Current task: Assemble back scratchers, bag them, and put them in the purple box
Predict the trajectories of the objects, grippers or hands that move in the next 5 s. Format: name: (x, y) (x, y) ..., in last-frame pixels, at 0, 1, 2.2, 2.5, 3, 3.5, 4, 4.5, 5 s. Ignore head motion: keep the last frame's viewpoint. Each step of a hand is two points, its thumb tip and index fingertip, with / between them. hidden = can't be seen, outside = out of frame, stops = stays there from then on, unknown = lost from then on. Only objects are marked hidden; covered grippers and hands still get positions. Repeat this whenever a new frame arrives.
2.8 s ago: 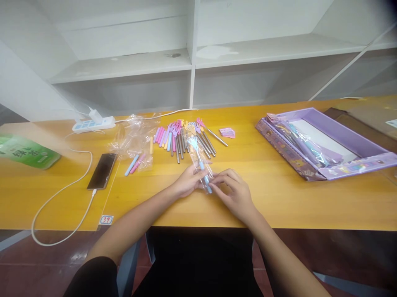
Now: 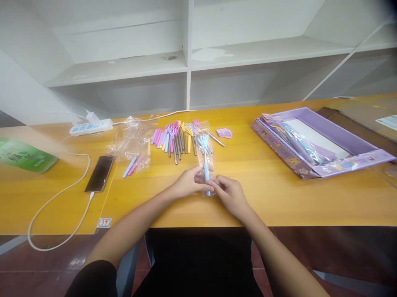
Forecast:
blue back scratcher in clear bag: (206, 165) (206, 169) (204, 192) (204, 192) (205, 192) (204, 200) (205, 202) stops
left hand: (215, 191)/(213, 173) (214, 188)/(211, 182) (191, 159)/(193, 149) (190, 157)/(191, 151) (188, 156)/(188, 158) (179, 149)/(179, 150) (182, 155)/(188, 154) (191, 161)/(191, 154) (187, 157)/(185, 158)
right hand: (208, 181)/(218, 193) (217, 183)/(215, 194) (199, 174)/(200, 172) (199, 175)/(201, 173) (199, 176)/(202, 173) (195, 185)/(200, 181) (222, 134)/(222, 138) (223, 131)/(224, 129) (226, 131)/(229, 129)

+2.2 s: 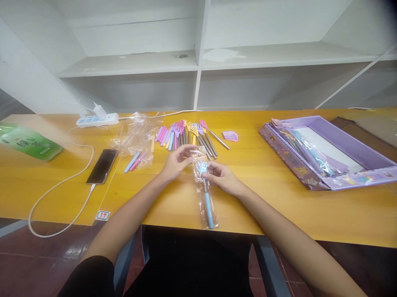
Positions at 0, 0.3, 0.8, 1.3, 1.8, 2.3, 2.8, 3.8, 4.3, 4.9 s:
blue back scratcher in clear bag: (205, 193) (206, 194) (207, 194) (205, 201) (205, 203) (205, 203) (202, 204) (205, 210) (207, 212) (207, 215)
small pink label card: hidden hidden hidden hidden (229, 134) (229, 135) (233, 134) (207, 151) (202, 157) (204, 160)
left hand: (195, 158)/(197, 149) (194, 156)/(196, 150) (192, 155)/(192, 157) (184, 148)/(184, 148) (186, 154)/(192, 153) (195, 161)/(195, 153) (191, 156)/(189, 157) (184, 146)/(201, 156) (179, 144)/(205, 157) (178, 144)/(207, 160)
right hand: (202, 174)/(203, 173) (202, 176)/(204, 174) (202, 177)/(204, 174) (197, 185)/(202, 182) (228, 136)/(228, 140) (229, 133)/(230, 131) (232, 133)/(236, 132) (213, 152)/(218, 150) (208, 158)/(208, 154) (210, 160)/(211, 157)

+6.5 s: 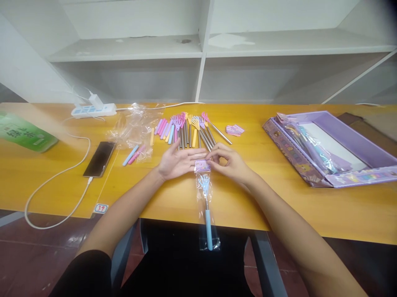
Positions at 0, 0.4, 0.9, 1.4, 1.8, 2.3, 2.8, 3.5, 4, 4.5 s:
blue back scratcher in clear bag: (207, 209) (208, 206) (210, 209) (207, 203) (202, 194) (189, 190) (189, 193) (191, 197) (192, 197) (194, 196)
small pink label card: (202, 166) (202, 165) (200, 169) (202, 162) (204, 155) (201, 153) (207, 157) (209, 166) (205, 161) (205, 157)
left hand: (181, 138)/(209, 151) (186, 143)/(210, 150) (192, 149)/(213, 154) (191, 143)/(211, 141) (204, 158)/(205, 158) (200, 152)/(202, 155) (203, 156)/(205, 160) (206, 161)/(209, 168) (204, 156)/(204, 160) (203, 155)/(202, 158)
right hand: (208, 162)/(206, 161) (204, 162)/(207, 160) (205, 166)/(206, 166) (205, 158)/(206, 147) (211, 150)/(208, 152) (210, 156)/(204, 157) (217, 150)/(212, 152) (203, 158)/(210, 163) (208, 155)/(212, 163) (204, 165)/(205, 164)

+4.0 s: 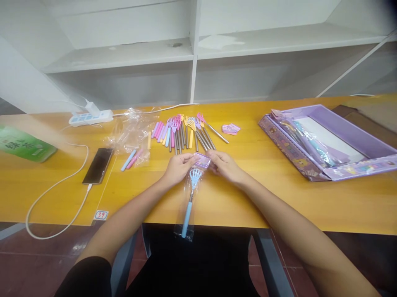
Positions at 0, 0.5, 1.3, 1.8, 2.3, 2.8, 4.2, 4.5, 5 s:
blue back scratcher in clear bag: (191, 199) (192, 198) (275, 132) (310, 135) (306, 134) (311, 140) stops
small pink label card: (202, 162) (202, 158) (275, 88) hidden hidden hidden hidden hidden hidden
yellow handle grip: (191, 139) (191, 139) (191, 139) (191, 139) (191, 139) (191, 139) hidden (191, 138) (188, 151)
pink claw with metal shaft: (213, 130) (213, 130) (213, 130) (213, 130) (213, 130) (213, 130) (221, 126) (223, 125) (223, 129)
left hand: (200, 157)/(201, 161) (199, 157)/(199, 159) (183, 148)/(188, 151) (190, 156)/(193, 159) (198, 170)/(202, 170) (195, 166)/(198, 167) (190, 144)/(190, 138) (189, 148)/(189, 143) (185, 154)/(187, 156)
right hand: (204, 156)/(209, 164) (200, 166)/(202, 165) (274, 146)/(270, 140) (309, 138)/(306, 142) (314, 133)/(320, 132) (209, 137)/(213, 143) (223, 132)/(221, 137) (225, 130)/(222, 135) (218, 133)/(210, 140)

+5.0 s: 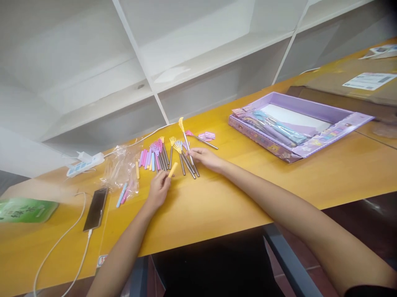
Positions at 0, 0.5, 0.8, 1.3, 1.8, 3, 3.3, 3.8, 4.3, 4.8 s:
yellow claw with telescopic metal shaft: (187, 142) (209, 140) (211, 140) (196, 154) (200, 152) (190, 154) (189, 157) (188, 163) (185, 168) (184, 173)
yellow handle grip: (172, 172) (172, 170) (171, 170) (176, 171) (172, 171) (170, 171) (165, 173) (164, 175) (162, 180) (165, 183)
left hand: (169, 176)/(173, 177) (168, 174)/(172, 174) (168, 174)/(171, 173) (169, 175)/(173, 179) (168, 174)/(171, 178) (168, 174)/(171, 175) (164, 171)/(165, 180) (166, 175)/(167, 178) (168, 176)/(166, 181) (173, 179)/(171, 183)
right hand: (187, 150)/(186, 156) (196, 140)/(195, 149) (199, 138)/(202, 144) (183, 160)/(183, 167) (189, 152)/(187, 159) (187, 152)/(183, 156) (198, 146)/(198, 147) (194, 148)/(205, 155) (190, 153)/(193, 161) (186, 159)/(187, 166)

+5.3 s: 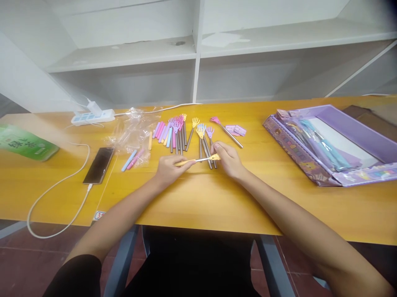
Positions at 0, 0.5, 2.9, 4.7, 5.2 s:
yellow claw with telescopic metal shaft: (206, 159) (207, 159) (213, 160) (222, 168) (216, 160)
yellow handle grip: (183, 163) (184, 163) (132, 161) (128, 166) (155, 162)
left hand: (194, 162)/(189, 165) (194, 161)/(188, 163) (137, 160)/(142, 160) (127, 166)/(138, 159) (161, 165)/(163, 163)

